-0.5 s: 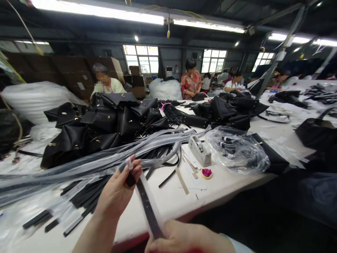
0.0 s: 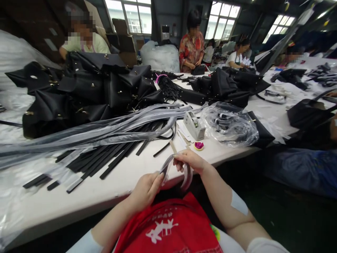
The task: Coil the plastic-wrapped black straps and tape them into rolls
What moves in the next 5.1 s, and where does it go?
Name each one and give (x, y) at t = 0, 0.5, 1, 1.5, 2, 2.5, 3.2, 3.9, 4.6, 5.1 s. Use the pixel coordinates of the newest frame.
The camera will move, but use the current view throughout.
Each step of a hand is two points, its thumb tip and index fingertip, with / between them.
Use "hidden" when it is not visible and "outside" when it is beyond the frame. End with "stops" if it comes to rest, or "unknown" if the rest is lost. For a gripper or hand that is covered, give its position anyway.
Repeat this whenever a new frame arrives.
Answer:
plastic-wrapped black strap: (171, 160) (145, 181) (157, 169) (160, 169) (142, 160) (112, 145) (152, 170) (145, 162) (172, 171) (149, 183)
left hand: (164, 175)/(162, 190) (137, 160)/(145, 159) (152, 162)/(161, 182) (153, 171)/(151, 175) (128, 157)/(136, 175) (76, 145)/(100, 138) (146, 161)/(153, 180) (156, 171)/(152, 174) (185, 182)/(180, 181) (151, 170)/(156, 189)
right hand: (175, 158)/(174, 163) (149, 210)/(142, 222) (167, 174)/(158, 157) (165, 177)/(163, 188) (162, 177)/(160, 163) (156, 186)/(153, 183) (166, 167)/(169, 173) (159, 170)/(155, 179) outside/(95, 239) (149, 169)/(145, 167)

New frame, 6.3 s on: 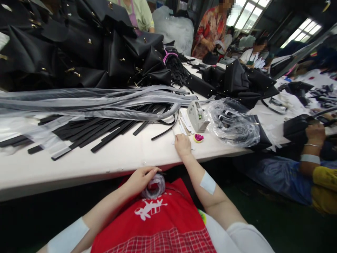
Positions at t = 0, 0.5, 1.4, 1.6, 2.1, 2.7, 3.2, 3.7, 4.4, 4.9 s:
plastic-wrapped black strap: (154, 186) (152, 185) (156, 188) (157, 187) (156, 187) (157, 186) (153, 180) (160, 171) (155, 163) hidden
tan and white paper strip: (176, 135) (157, 185) (158, 171) (160, 171) (157, 174) (158, 176) (155, 173) (163, 163) (161, 157) hidden
left hand: (158, 170)/(162, 173) (153, 167)/(156, 170) (160, 174)/(162, 177) (161, 177)/(164, 178) (157, 174)/(160, 178) (160, 177)/(156, 174) (160, 181)/(159, 176) (163, 163)/(162, 162) (157, 157)/(156, 156) unknown
right hand: (177, 138)/(175, 138) (162, 186)/(168, 187) (157, 167)/(159, 170) (157, 164)/(158, 175) (158, 168)/(157, 172) (160, 176)/(159, 176) (162, 179)/(154, 174) (170, 170)/(164, 161) (186, 140)/(184, 131) (207, 119)/(206, 121)

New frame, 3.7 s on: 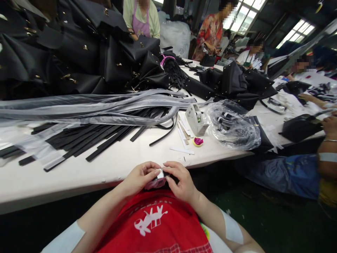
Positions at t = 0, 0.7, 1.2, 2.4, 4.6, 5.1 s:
plastic-wrapped black strap: (158, 179) (153, 171) hidden (151, 160) hidden hidden
tan and white paper strip: (160, 174) (153, 168) hidden (148, 163) hidden hidden
piece of clear tape: hidden hidden (206, 122) (152, 164) hidden hidden
left hand: (161, 171)/(160, 170) (155, 164)/(154, 163) unknown
right hand: (169, 178)/(163, 169) (185, 145)/(183, 136) (206, 122)/(205, 124) (153, 165)/(155, 170) unknown

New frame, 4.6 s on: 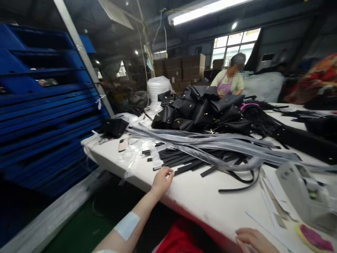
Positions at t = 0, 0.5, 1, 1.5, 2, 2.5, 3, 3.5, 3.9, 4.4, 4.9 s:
plastic-wrapped black strap: (203, 157) (203, 157) (194, 152) (195, 155) (200, 205) (224, 243) outside outside (231, 251) (224, 246) outside
left hand: (172, 172)/(173, 172) (173, 153)/(173, 154) (193, 153)/(196, 149) (195, 159)/(197, 157) outside (175, 171)/(174, 172) outside outside (235, 252)/outside (214, 238)/(204, 249) (229, 249)/outside

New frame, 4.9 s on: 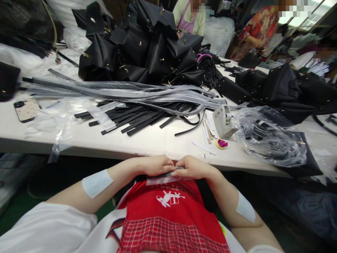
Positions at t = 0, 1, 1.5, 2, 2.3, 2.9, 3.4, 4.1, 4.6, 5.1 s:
plastic-wrapped black strap: (168, 176) (162, 130) (191, 142) (154, 137) (182, 142) (160, 129) (178, 152) (186, 141) (166, 120) (177, 140)
left hand: (177, 168)/(169, 174) (141, 113)/(143, 120) (177, 155)/(169, 163) (138, 115)/(157, 120) (172, 144)/(168, 148) (153, 121)/(165, 123) (178, 144)/(175, 166) (178, 146)/(175, 157) (154, 111)/(169, 118) (181, 148)/(176, 151)
right hand: (174, 174)/(181, 177) (175, 161)/(171, 161) (204, 135)/(197, 148) (158, 172)/(152, 176) (196, 146)/(187, 155) (164, 173)/(158, 179) (187, 157)/(184, 140) (193, 144)/(189, 149) (176, 154)/(174, 153) (204, 139)/(185, 149)

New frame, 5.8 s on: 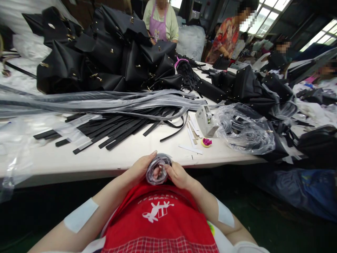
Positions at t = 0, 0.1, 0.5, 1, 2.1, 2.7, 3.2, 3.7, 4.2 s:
plastic-wrapped black strap: (158, 169) (159, 174) (159, 190) (160, 191) (156, 189) (158, 190) (158, 189) (158, 189) (158, 191)
tan and white paper strip: (190, 150) (190, 150) (190, 150) (187, 148) (165, 180) (167, 164) (164, 165) (176, 157) (168, 176)
left hand: (157, 152)/(159, 167) (160, 156)/(162, 159) (163, 173)/(165, 177) (166, 172)/(167, 178) (162, 170)/(160, 177) (164, 174)/(166, 176) (162, 170)/(168, 174) (161, 171)/(166, 177) (164, 174)/(167, 182)
right hand: (163, 166)/(158, 171) (162, 169)/(160, 170) (180, 160)/(178, 161) (190, 151)/(190, 152) (176, 185)/(165, 175) (174, 173)/(168, 166) (174, 169)/(165, 166) (178, 164)/(175, 165) (169, 176)/(173, 183)

